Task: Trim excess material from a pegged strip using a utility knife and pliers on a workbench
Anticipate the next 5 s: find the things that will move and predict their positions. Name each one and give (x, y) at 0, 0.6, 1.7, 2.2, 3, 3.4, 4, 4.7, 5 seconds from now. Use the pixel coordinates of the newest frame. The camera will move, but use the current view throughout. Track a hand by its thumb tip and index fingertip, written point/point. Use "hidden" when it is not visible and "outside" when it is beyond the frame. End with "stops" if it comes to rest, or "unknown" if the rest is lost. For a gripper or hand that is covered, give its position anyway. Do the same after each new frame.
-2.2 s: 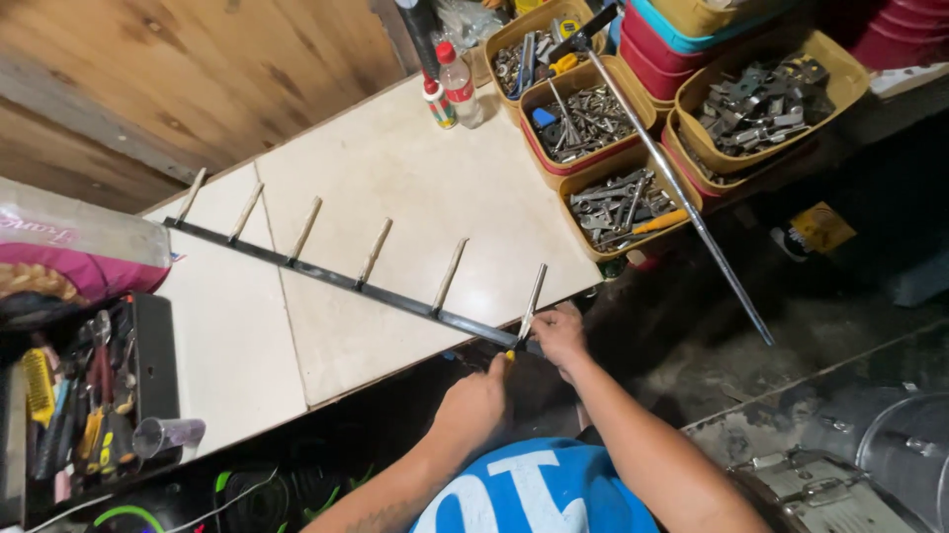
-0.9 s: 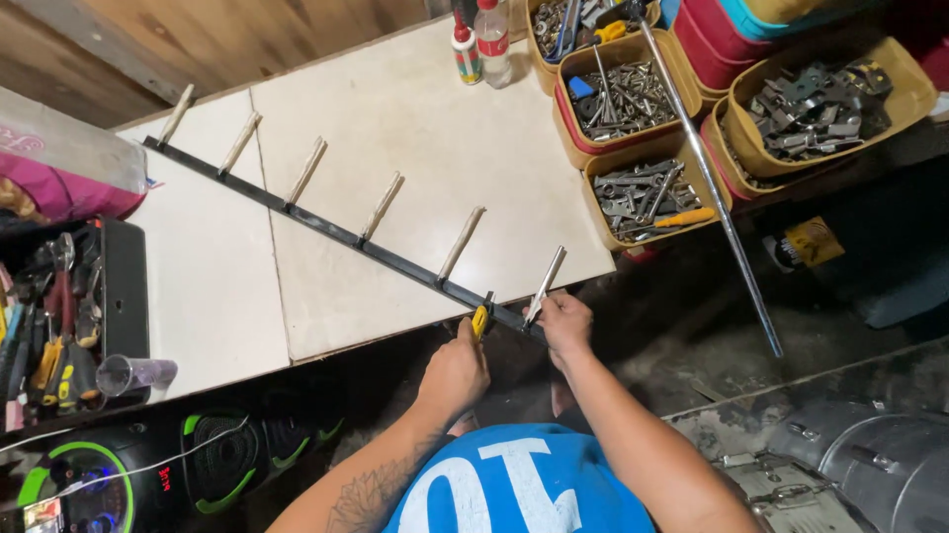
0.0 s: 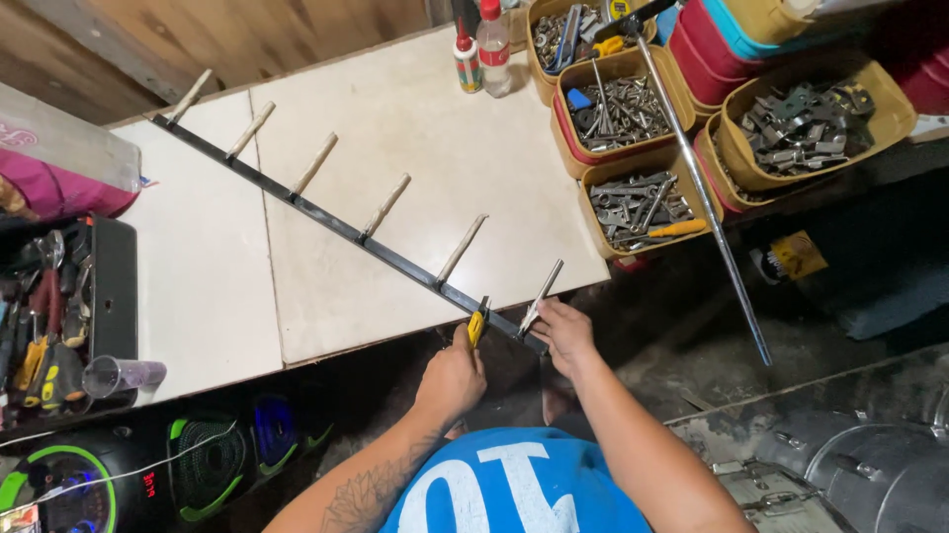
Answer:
yellow utility knife: (474, 327) (474, 327) (493, 329) (501, 327) (499, 335) (503, 337) (500, 335) (501, 330) (506, 326)
left hand: (477, 354)/(466, 330) (477, 353)/(466, 327) (490, 353)/(489, 324) (495, 353)/(496, 326) (492, 356)/(493, 329) (496, 357)/(496, 330) (494, 353)/(496, 329) (493, 347)/(495, 324) (496, 344)/(498, 322)
right hand: (537, 302)/(539, 302) (544, 300)/(539, 302) (531, 315)/(529, 317) (544, 314)/(544, 312) (536, 311)/(540, 305) (536, 315)/(537, 305) (532, 323)/(536, 310) (526, 331)/(531, 325) (524, 335)/(530, 328)

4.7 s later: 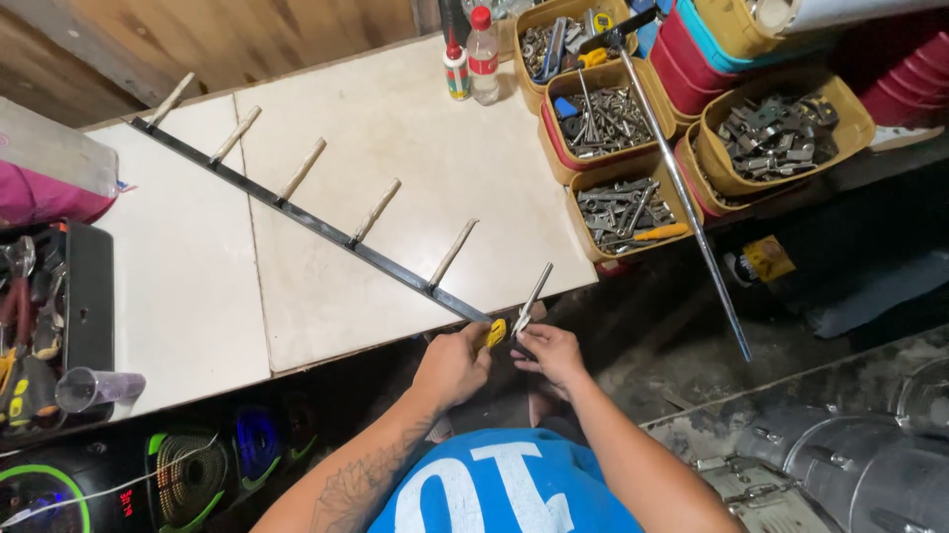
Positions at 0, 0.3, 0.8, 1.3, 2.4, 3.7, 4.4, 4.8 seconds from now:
right hand: (517, 334)/(521, 329) (515, 338)/(520, 332) (515, 340)/(521, 332) (528, 331)/(528, 332) (519, 316)/(525, 316) (528, 317)/(527, 320) stops

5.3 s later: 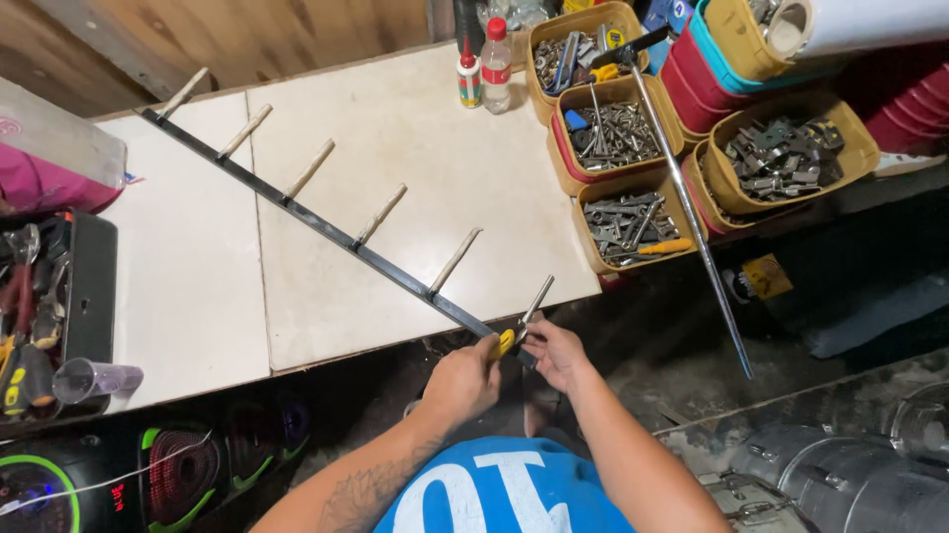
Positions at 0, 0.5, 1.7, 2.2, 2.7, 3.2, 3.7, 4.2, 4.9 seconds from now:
yellow utility knife: (504, 342) (483, 343) (475, 346) (476, 347) (474, 348) (475, 349) (496, 345) (487, 343) (509, 337)
left hand: (496, 367)/(495, 339) (477, 366)/(474, 338) (470, 369)/(467, 339) (470, 370)/(467, 341) (470, 371)/(466, 342) (470, 373)/(467, 342) (486, 378)/(489, 343) (478, 376)/(479, 341) (495, 373)/(500, 338)

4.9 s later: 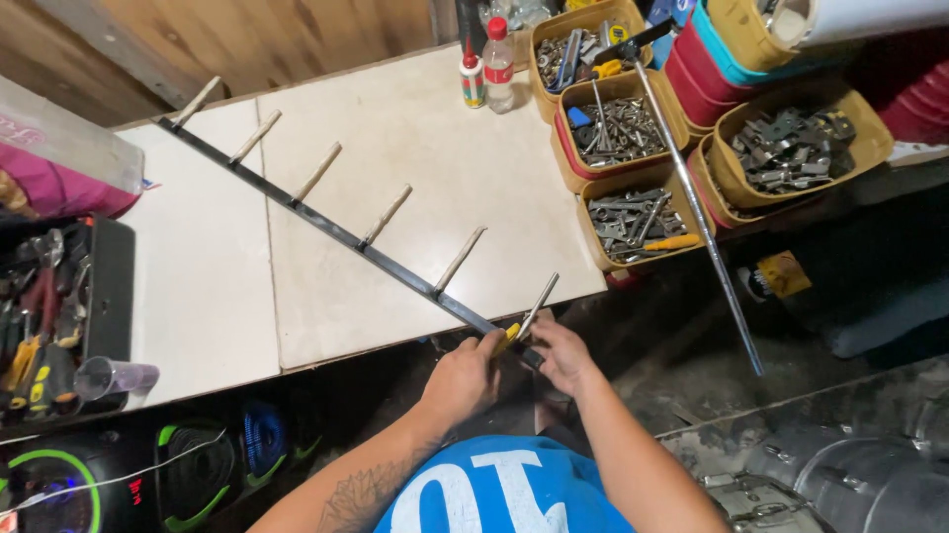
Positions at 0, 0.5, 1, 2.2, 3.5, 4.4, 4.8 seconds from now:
yellow utility knife: (510, 335) (516, 337) (517, 338) (517, 337) (515, 338) (458, 355) (459, 355)
left hand: (496, 371)/(502, 335) (493, 374)/(510, 340) (501, 377)/(511, 344) (506, 383)/(510, 342) (496, 374)/(507, 342) (455, 378)/(452, 346) (454, 378)/(456, 347)

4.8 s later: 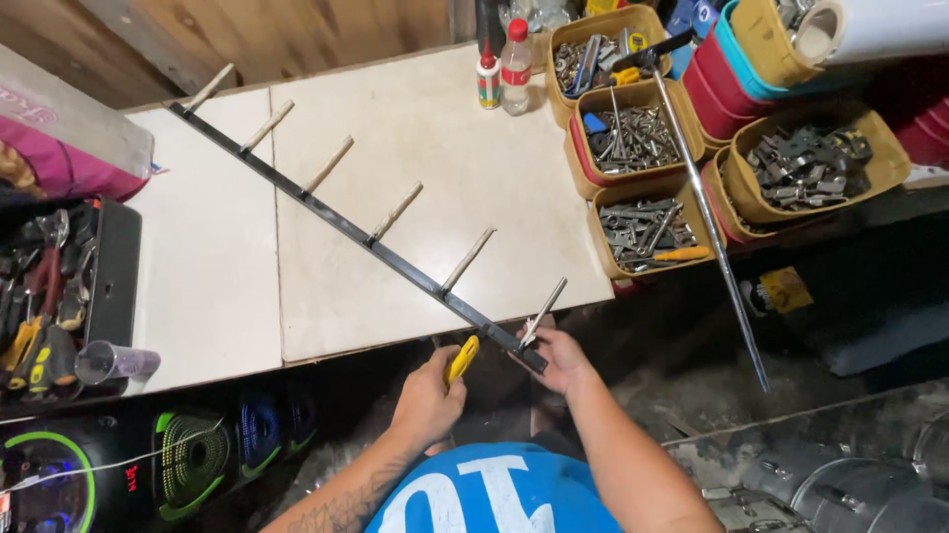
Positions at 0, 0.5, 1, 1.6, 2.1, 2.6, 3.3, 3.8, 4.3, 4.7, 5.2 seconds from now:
yellow utility knife: (463, 358) (461, 360) (460, 360) (460, 364) (458, 365) (462, 361) (467, 365) (505, 353) stops
left hand: (457, 381)/(460, 350) (457, 382)/(457, 349) (456, 384)/(456, 351) (454, 389)/(455, 355) (453, 388)/(453, 353) (458, 385)/(457, 352) (463, 389)/(464, 352) (492, 381)/(500, 348) stops

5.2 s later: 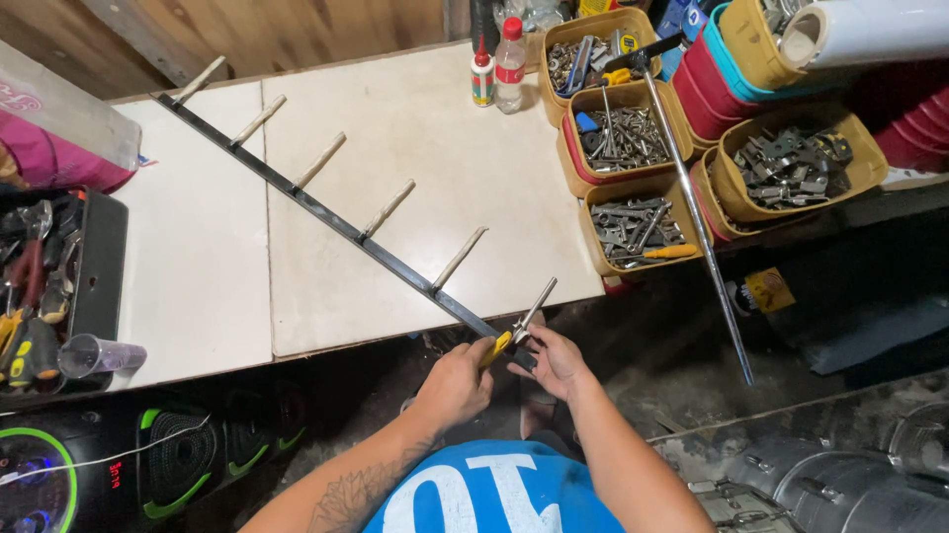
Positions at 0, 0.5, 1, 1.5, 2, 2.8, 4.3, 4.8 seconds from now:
yellow utility knife: (498, 345) (500, 344) (501, 342) (471, 342) (478, 349) (496, 348) (503, 348) (505, 345)
left hand: (490, 372)/(494, 343) (488, 370)/(494, 342) (491, 371)/(495, 340) (464, 362)/(465, 333) (470, 371)/(472, 341) (488, 370)/(489, 343) (491, 381)/(492, 352) (485, 378)/(495, 348)

